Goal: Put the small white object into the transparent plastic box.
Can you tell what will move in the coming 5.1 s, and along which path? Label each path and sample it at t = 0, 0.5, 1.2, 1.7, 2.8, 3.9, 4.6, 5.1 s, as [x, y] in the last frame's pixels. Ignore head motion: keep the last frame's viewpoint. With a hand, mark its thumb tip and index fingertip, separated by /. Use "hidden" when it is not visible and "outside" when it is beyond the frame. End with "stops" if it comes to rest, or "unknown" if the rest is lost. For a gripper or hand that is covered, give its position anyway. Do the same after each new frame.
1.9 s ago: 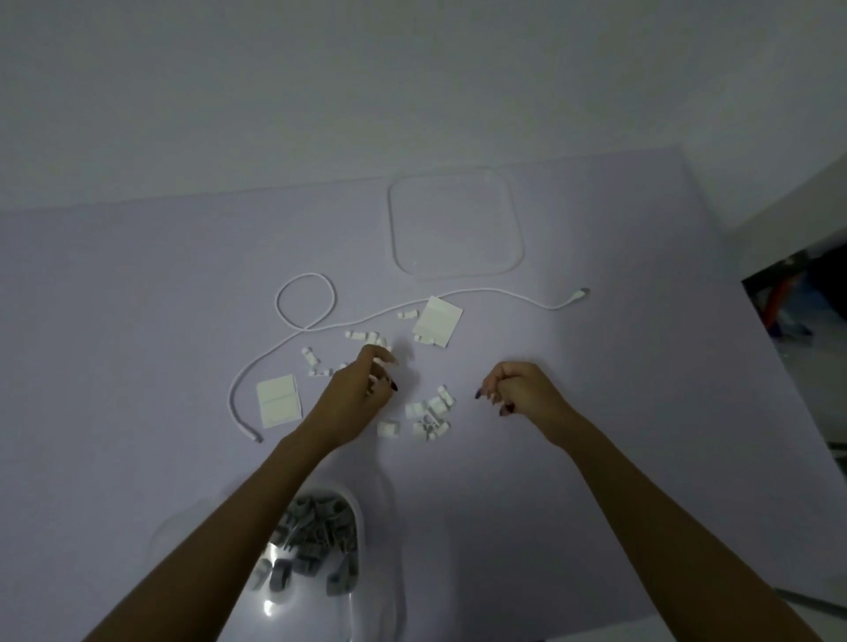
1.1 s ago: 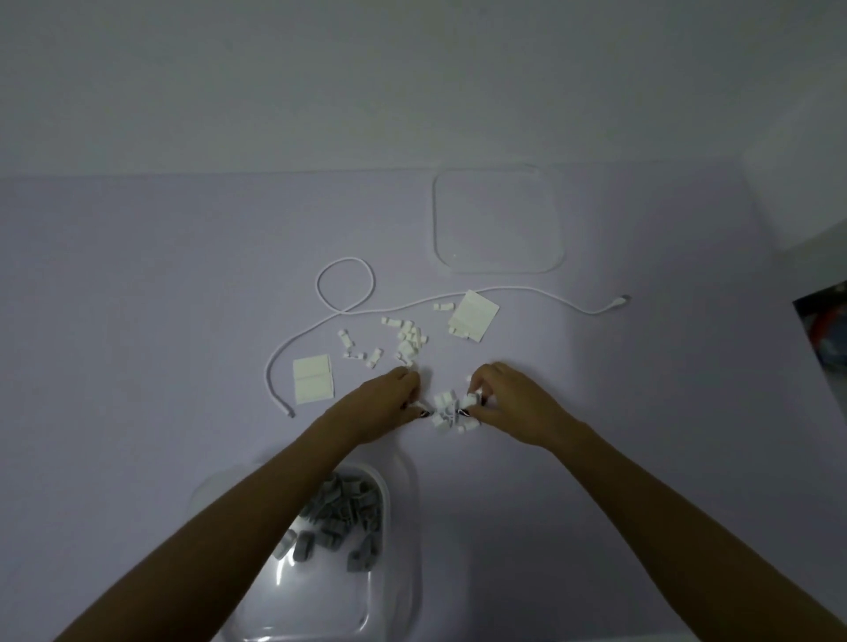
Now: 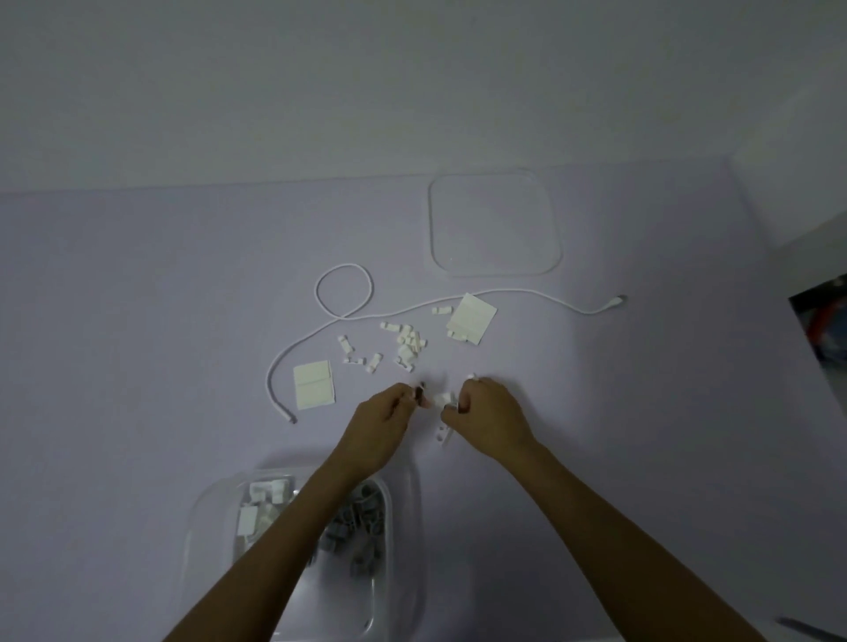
handful of wide white clips: [414, 396] [439, 408] [355, 371] [399, 347] [324, 365] [219, 522] hidden hidden
handful of wide white clips: [449, 404] [516, 405] [449, 400] [490, 381] [430, 419] [249, 533] [252, 538] hidden
left hand: [411, 393]/[424, 402] [456, 430]/[439, 407] [365, 368]/[386, 351] [385, 334]/[390, 359] [320, 349]/[320, 376] [225, 515]/[252, 518] unknown
right hand: [444, 408]/[471, 418] [503, 387]/[507, 391] [428, 408]/[451, 397] [472, 380]/[471, 393] [402, 390]/[403, 401] [266, 534]/[243, 527] [245, 544]/[241, 514] [250, 543]/[248, 494]

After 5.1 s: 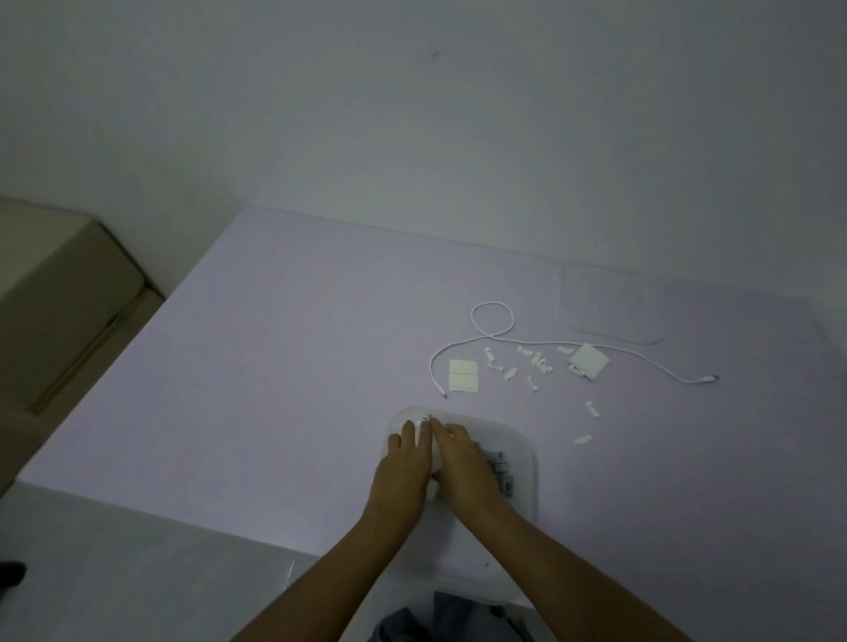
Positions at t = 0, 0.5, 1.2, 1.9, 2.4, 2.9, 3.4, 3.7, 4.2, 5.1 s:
white square card: [589, 361] [589, 361] [589, 361] [589, 361] [589, 361] [588, 351] [614, 349] [624, 343] [647, 332] [647, 332]
handful of small white clips: hidden [590, 417] [598, 408] [601, 380] [602, 361] [601, 367] [601, 373] [600, 377] [624, 385] [592, 348]
handful of small white clips: [498, 365] hidden hidden [481, 344] [501, 367] [494, 347] [495, 355] [498, 354] [504, 351] [513, 373]
left hand: [431, 502]/[423, 437] [512, 371]/[508, 369] [497, 342]/[494, 331] [480, 338]/[491, 334] [506, 358]/[487, 360] [496, 338]/[495, 356] [494, 352]/[497, 353] [516, 366]/[500, 364] [504, 354]/[507, 351] [518, 356]/[531, 356]
right hand: [433, 451]/[433, 420] [580, 413]/[588, 404] [605, 407]/[588, 399] [581, 399]/[593, 416] [603, 364]/[597, 360] [570, 382]/[581, 379] [578, 374]/[595, 388] [585, 385]/[601, 381] [612, 376]/[593, 371] [583, 338]/[592, 340]

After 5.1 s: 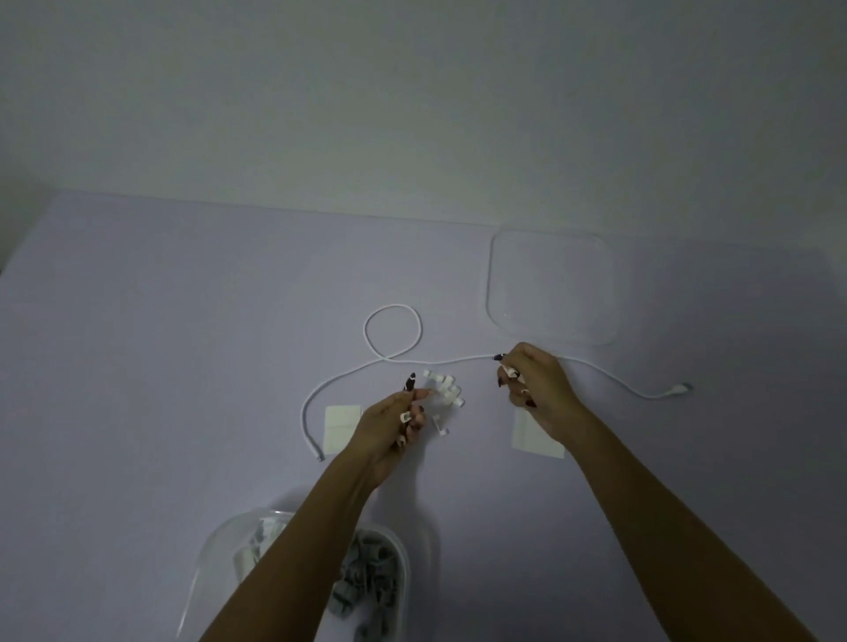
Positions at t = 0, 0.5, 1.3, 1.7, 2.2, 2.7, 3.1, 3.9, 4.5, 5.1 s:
handful of small white clips: [515, 379] [545, 444] [493, 394] [448, 388] [473, 392] [523, 420] [510, 385] [488, 413] [466, 440] [368, 634]
handful of small white clips: [405, 425] [398, 421] [418, 414] [394, 424] [398, 401] [402, 379] [406, 363] [374, 372] [344, 382] outside
left hand: [412, 399]/[431, 398] [405, 369]/[413, 411] [425, 407]/[443, 431] [388, 392]/[400, 420] [412, 398]/[409, 416] [433, 405]/[425, 413] [410, 356]/[417, 361] [454, 380]/[430, 373] [331, 362]/[333, 393] outside
right hand: [506, 362]/[513, 371] [542, 424]/[506, 412] [508, 390]/[486, 397] [437, 398]/[463, 379] [478, 381]/[485, 396] [513, 410]/[504, 383] [495, 369]/[508, 403] [479, 390]/[498, 402] [437, 417]/[431, 426] outside

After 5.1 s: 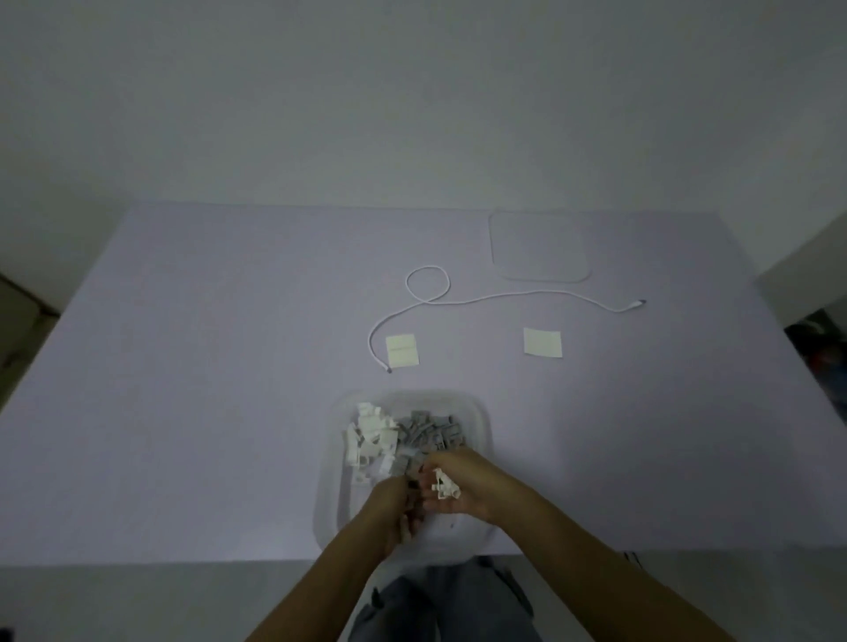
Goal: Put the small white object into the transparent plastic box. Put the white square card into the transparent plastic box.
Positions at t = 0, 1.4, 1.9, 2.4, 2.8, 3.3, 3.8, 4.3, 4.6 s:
white square card with center line: [402, 351] [402, 351] [408, 348] [399, 358] [418, 311] [372, 333] [367, 357] [372, 348] [374, 376]
white square card: [543, 343] [543, 343] [538, 345] [535, 364] [458, 315] [397, 345] [388, 374] [379, 348] [378, 376]
handful of small white clips: [445, 486] [452, 521] [443, 519] stops
handful of small white clips: [413, 503] [441, 524] [434, 526] stops
left hand: [415, 480]/[429, 495] [437, 537]/[435, 482] [410, 364]/[413, 328] [409, 356]/[395, 343] [415, 293]/[422, 306] [353, 314]/[370, 348] [356, 340]/[377, 365] [346, 344]/[352, 369] [345, 366]/[354, 395]
right hand: [422, 469]/[418, 475] [465, 523]/[456, 507] [538, 367]/[534, 335] [534, 360]/[537, 339] [463, 302]/[455, 302] [388, 343]/[397, 325] [372, 361]/[381, 324] [399, 340]/[387, 335] [399, 361]/[391, 361]

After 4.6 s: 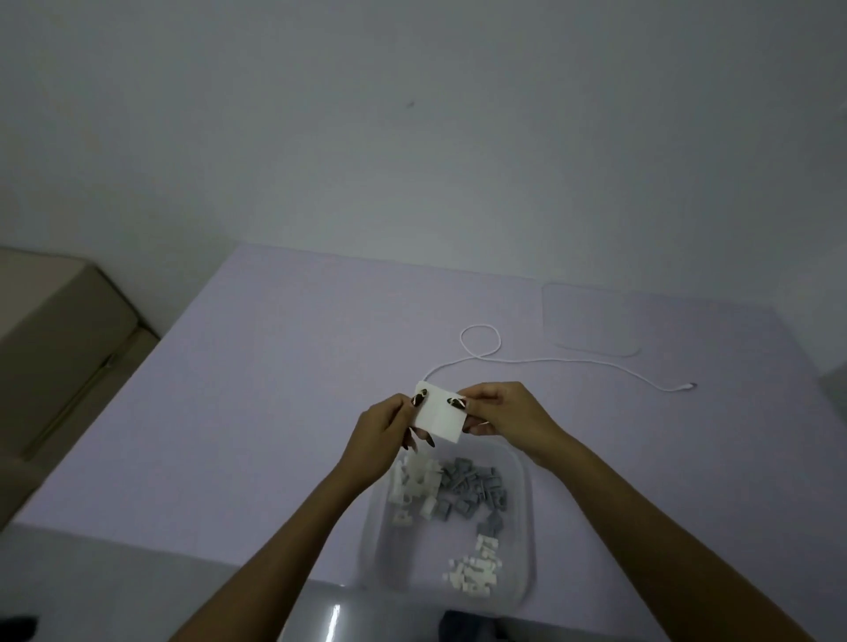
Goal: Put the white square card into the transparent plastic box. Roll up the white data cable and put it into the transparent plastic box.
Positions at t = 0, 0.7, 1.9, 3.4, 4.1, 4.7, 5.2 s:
white data cable: [536, 360] [536, 360] [536, 360] [577, 201] [678, 106] [733, 81] [510, 294]
white square card with center line: [438, 412] [406, 554] [407, 559] hidden hidden hidden hidden
white square card: [439, 413] [406, 554] [407, 559] hidden hidden hidden hidden
left hand: [414, 399]/[417, 426] [373, 455]/[384, 446] [400, 404]/[384, 385] [508, 222]/[488, 251] [603, 75]/[574, 131] [455, 140]/[440, 179] [558, 181]/[591, 190]
right hand: [460, 402]/[452, 401] [428, 536]/[420, 534] [458, 454]/[456, 447] [673, 182]/[650, 195] [743, 119]/[669, 104] [798, 78]/[776, 97] [538, 285]/[523, 301]

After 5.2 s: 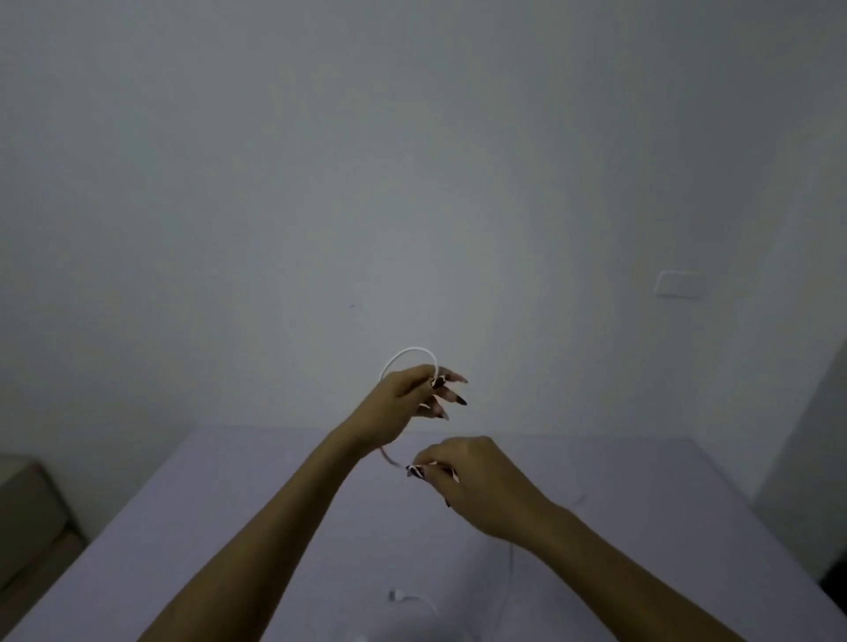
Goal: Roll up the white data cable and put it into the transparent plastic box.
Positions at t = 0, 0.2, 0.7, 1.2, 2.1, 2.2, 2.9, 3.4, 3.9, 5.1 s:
white data cable: [410, 467] [422, 476] [461, 428] [434, 372] [436, 355] [428, 340] [410, 421] [405, 378] [451, 433] [452, 398]
left hand: [431, 379]/[456, 382] [431, 410]/[462, 410] [439, 429]/[458, 463] [424, 310]/[429, 321] [424, 334]/[406, 344] [413, 310]/[405, 321] [410, 407]/[391, 433] [415, 359]/[417, 385] [445, 400]/[424, 436] [452, 366]/[456, 396]
right hand: [422, 460]/[418, 473] [440, 467]/[441, 486] [484, 418]/[486, 429] [439, 414]/[416, 409] [478, 364]/[467, 393] [443, 399]/[447, 415] [477, 364]/[487, 379] [410, 465]/[395, 455] [474, 388]/[464, 390] [466, 396]/[463, 400]

